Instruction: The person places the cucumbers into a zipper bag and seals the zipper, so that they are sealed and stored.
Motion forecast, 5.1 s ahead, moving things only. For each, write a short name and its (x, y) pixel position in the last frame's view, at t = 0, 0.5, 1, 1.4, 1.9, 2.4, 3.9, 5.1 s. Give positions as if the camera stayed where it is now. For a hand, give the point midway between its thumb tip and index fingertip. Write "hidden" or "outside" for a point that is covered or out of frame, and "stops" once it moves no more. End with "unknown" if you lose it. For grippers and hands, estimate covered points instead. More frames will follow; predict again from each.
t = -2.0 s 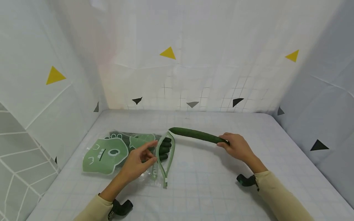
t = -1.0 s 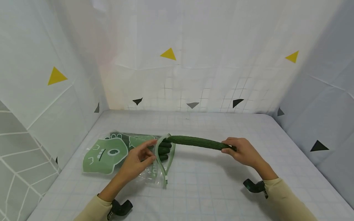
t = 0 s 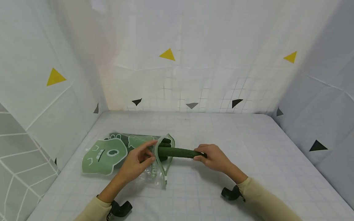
long green cucumber: (173, 152) (162, 154) (149, 156) (145, 158) (142, 159) (144, 160) (140, 162) hidden
right hand: (196, 157) (185, 159) (173, 160) (169, 159) (164, 160) (170, 164) (169, 163) (176, 140)

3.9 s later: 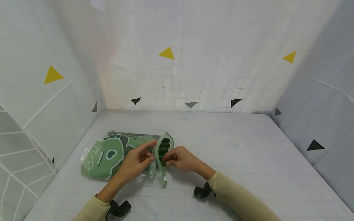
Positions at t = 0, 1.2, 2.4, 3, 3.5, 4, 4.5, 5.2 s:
left hand: (160, 150) (162, 154) (169, 178) (168, 168) (165, 165) (166, 167) (166, 168) (169, 181)
right hand: (168, 163) (175, 139) (175, 135) (173, 160) (173, 159) (174, 155) (173, 154) (173, 168)

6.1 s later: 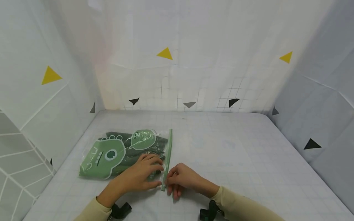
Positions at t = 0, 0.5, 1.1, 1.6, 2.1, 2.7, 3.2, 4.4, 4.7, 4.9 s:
left hand: (167, 177) (165, 177) (164, 184) (162, 185) (164, 184) (163, 185) stops
right hand: (168, 184) (167, 174) (166, 175) (166, 178) (166, 177) (166, 176) (168, 172) (169, 163) (169, 161) (170, 157)

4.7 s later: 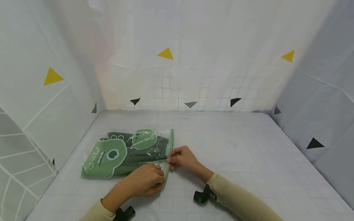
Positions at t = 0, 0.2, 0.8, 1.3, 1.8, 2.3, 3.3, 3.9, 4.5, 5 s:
right hand: (171, 161) (171, 157) (172, 151) (172, 147) (172, 143) (172, 142) (174, 138) (174, 136) (175, 134) (175, 131)

